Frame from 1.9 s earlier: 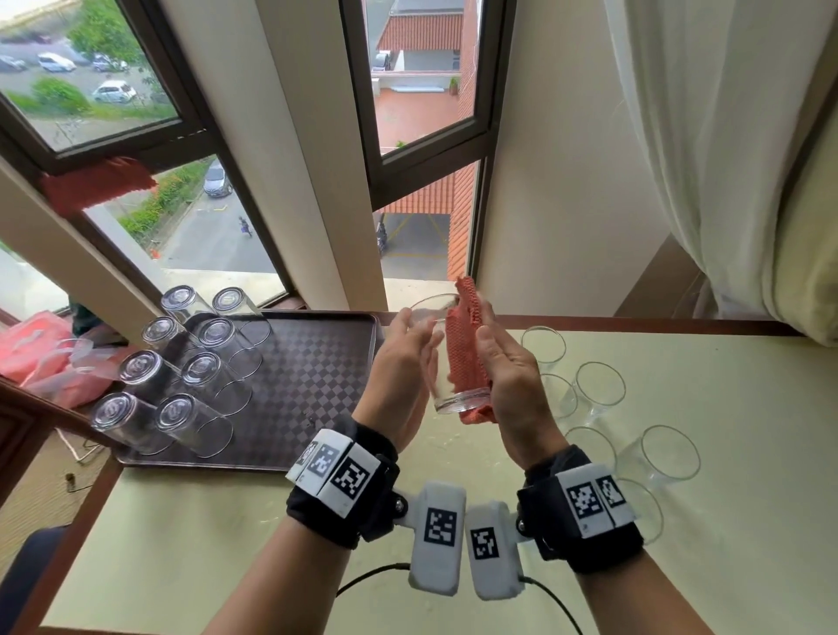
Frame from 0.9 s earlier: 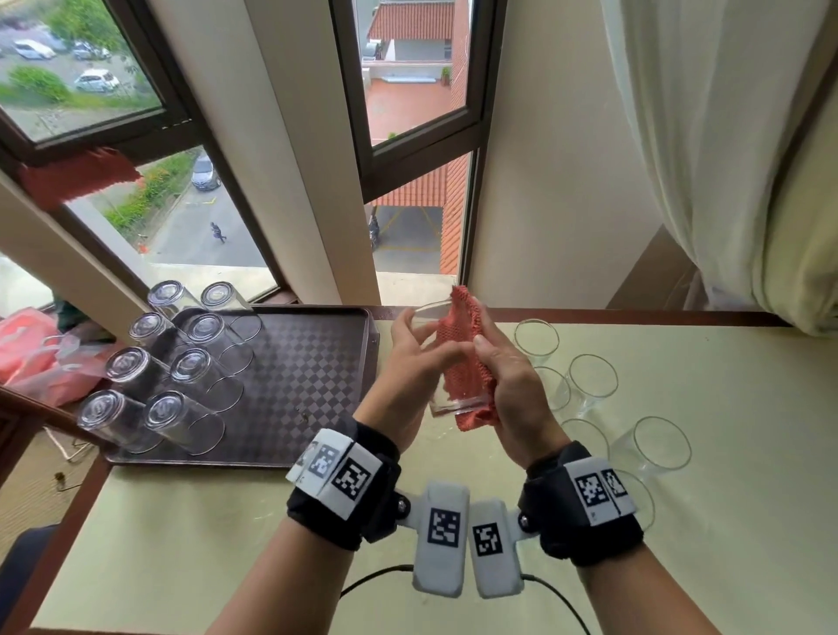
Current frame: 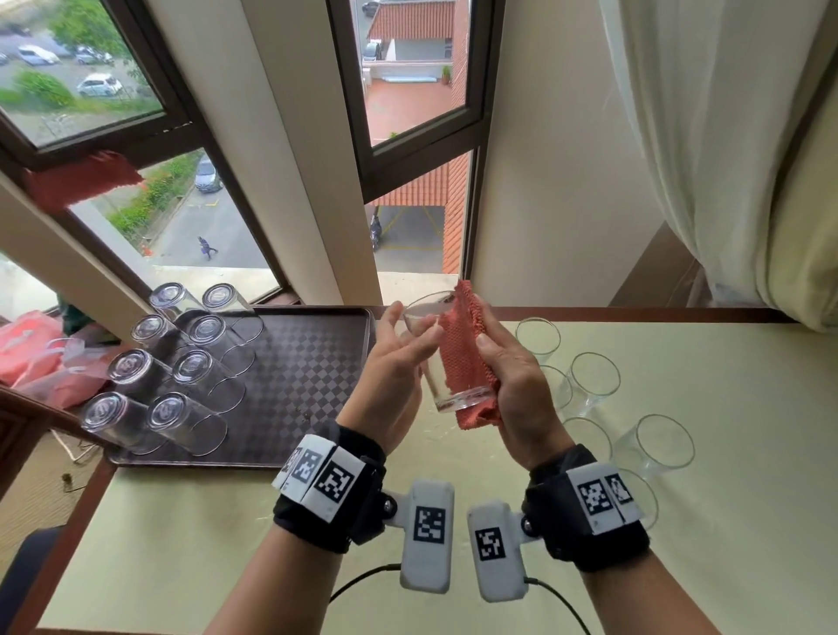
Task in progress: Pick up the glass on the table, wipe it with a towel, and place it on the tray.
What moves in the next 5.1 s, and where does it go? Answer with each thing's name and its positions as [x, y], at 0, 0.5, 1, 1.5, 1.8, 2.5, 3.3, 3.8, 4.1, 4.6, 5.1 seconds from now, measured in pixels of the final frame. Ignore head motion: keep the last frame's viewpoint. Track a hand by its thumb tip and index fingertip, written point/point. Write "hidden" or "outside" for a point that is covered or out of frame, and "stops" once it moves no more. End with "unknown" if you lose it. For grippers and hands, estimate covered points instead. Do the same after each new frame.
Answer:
left hand: [448, 336]/[412, 308] [452, 339]/[419, 306] [468, 341]/[417, 306] [458, 341]/[403, 291] [453, 313]/[417, 298] [459, 316]/[427, 306] [449, 323]/[407, 299] [468, 321]/[421, 296] [433, 329]/[443, 316] [455, 328]/[442, 311] [463, 320]/[455, 313]

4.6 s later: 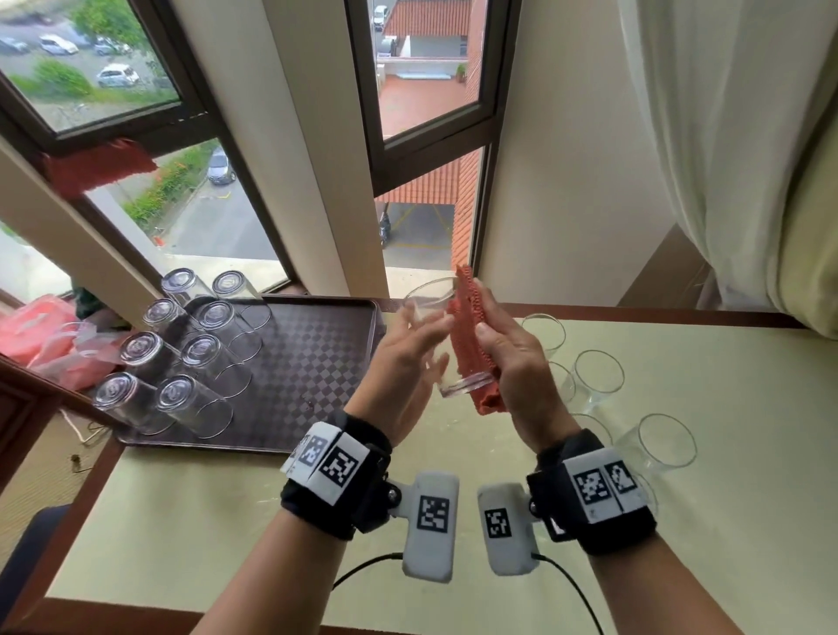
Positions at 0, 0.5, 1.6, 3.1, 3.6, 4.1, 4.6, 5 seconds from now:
clear drinking glass: [449, 336] [444, 336] [453, 334] [405, 300] [405, 301] [386, 283] [389, 284] [381, 275]
red towel: [475, 338] [470, 340] [470, 366] [445, 297] [436, 278] [430, 280] stops
left hand: [460, 317]/[448, 301] [469, 309]/[461, 304] [465, 298]/[478, 311] [413, 313]/[395, 277] [404, 306]/[396, 268] [391, 294]/[371, 260] [394, 293]/[381, 257] [386, 282]/[373, 248]
right hand: [482, 321]/[471, 277] [484, 320]/[468, 276] [492, 329]/[447, 316] [472, 276]/[431, 276] [470, 244]/[423, 252] [454, 252]/[419, 249] [460, 236]/[420, 249] [456, 248]/[418, 247]

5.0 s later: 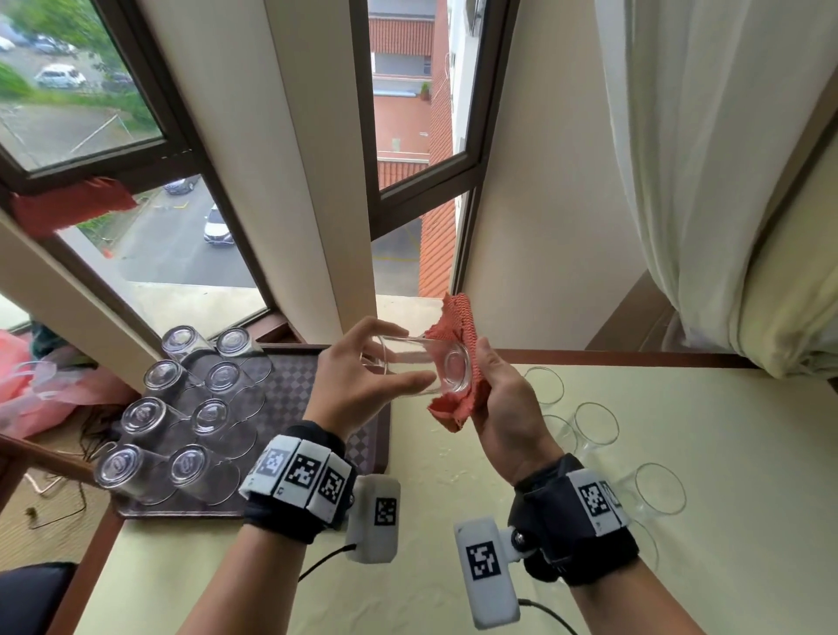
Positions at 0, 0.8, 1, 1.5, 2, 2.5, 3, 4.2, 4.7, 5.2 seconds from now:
clear drinking glass: [419, 364] [439, 386] [439, 383] [433, 388] [406, 419] [437, 482] [462, 521] [461, 460] [475, 428] [476, 415]
red towel: [457, 361] [454, 362] [457, 377] [458, 422] [519, 368] [472, 443] [522, 512] [487, 445] [504, 425] [499, 402]
left hand: [432, 380]/[410, 338] [449, 407]/[431, 354] [451, 406]/[419, 325] [464, 382]/[441, 352] [446, 413]/[422, 368] [475, 490]/[457, 440] [506, 549]/[495, 480] [496, 462]/[483, 435] [486, 435]/[479, 413] [493, 441]/[471, 391]
right hand: [486, 337]/[449, 333] [476, 336]/[442, 338] [476, 342]/[441, 344] [468, 357]/[435, 384] [520, 374]/[527, 343] [496, 461]/[456, 430] [539, 522]/[502, 481] [472, 488]/[468, 442] [496, 451]/[498, 424] [495, 427]/[502, 395]

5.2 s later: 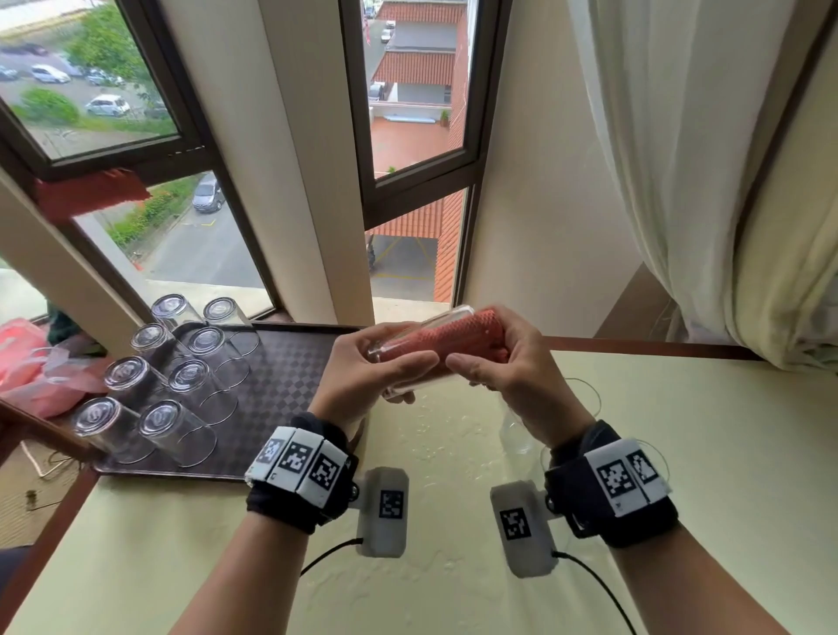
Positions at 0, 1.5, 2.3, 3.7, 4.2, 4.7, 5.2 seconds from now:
clear drinking glass: [427, 350] [444, 349] [422, 356] [379, 364] [395, 392] [446, 405] [502, 393]
red towel: [452, 339] [460, 350] [445, 360] [406, 368] [420, 392] [471, 403] [517, 389]
left hand: [436, 366]/[426, 331] [453, 393]/[440, 315] [421, 374]/[425, 341] [377, 387]/[374, 349] [398, 415]/[391, 374] [462, 434]/[437, 388] [533, 418]/[486, 367]
right hand: [446, 363]/[456, 333] [458, 382]/[459, 351] [447, 387]/[443, 357] [419, 399]/[408, 373] [414, 425]/[418, 390] [468, 439]/[467, 403] [526, 431]/[507, 385]

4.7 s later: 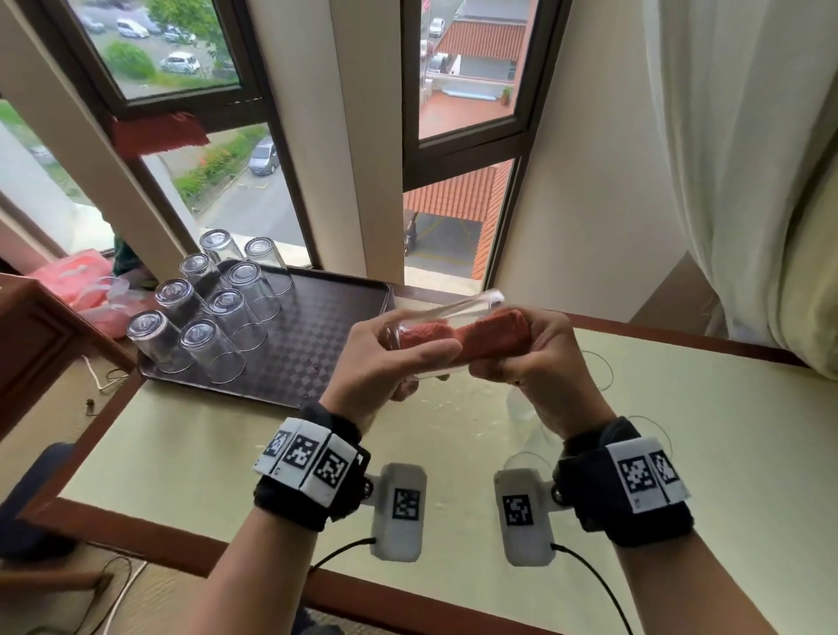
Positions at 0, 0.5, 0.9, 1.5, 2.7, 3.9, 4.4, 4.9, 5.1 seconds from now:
clear drinking glass: [448, 335] [503, 330] [502, 320] [419, 306] [269, 274] [296, 272] [321, 275] hidden hidden
red towel: [471, 336] [519, 329] [527, 324] [432, 309] [292, 279] [313, 274] [350, 276] hidden hidden
left hand: [458, 357]/[443, 322] [528, 354]/[491, 306] [524, 337]/[485, 301] [431, 344]/[408, 279] [259, 279]/[281, 257] [298, 308]/[287, 244] [312, 292]/[313, 244] unknown
right hand: [465, 370]/[468, 335] [521, 368]/[510, 326] [528, 356]/[528, 323] [437, 335]/[439, 312] [307, 308]/[288, 279] [321, 286]/[323, 272] [359, 285]/[355, 271] unknown

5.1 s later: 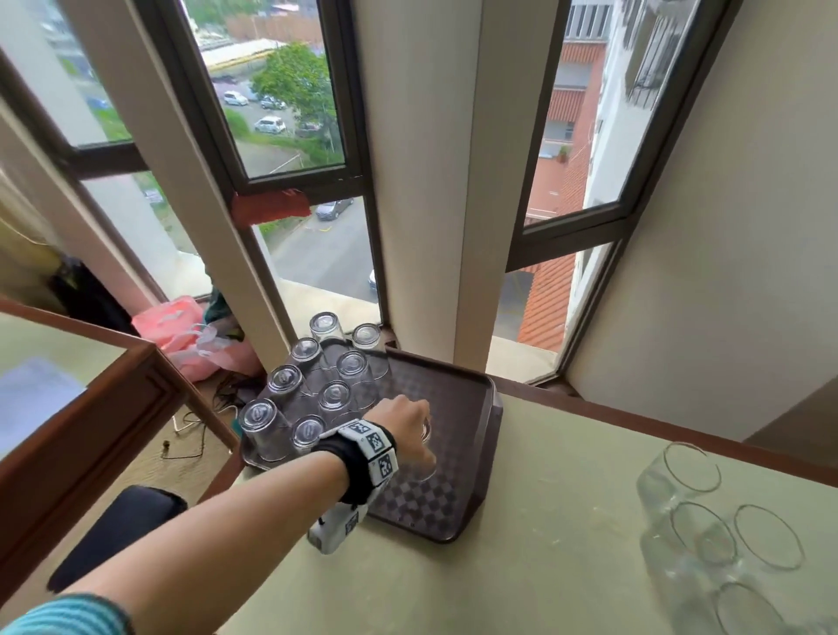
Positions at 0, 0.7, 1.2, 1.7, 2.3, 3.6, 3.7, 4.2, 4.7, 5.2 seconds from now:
red towel: hidden hidden hidden hidden hidden hidden hidden outside outside [579, 496]
clear drinking glass: hidden hidden hidden hidden hidden hidden hidden outside [529, 545] [527, 482]

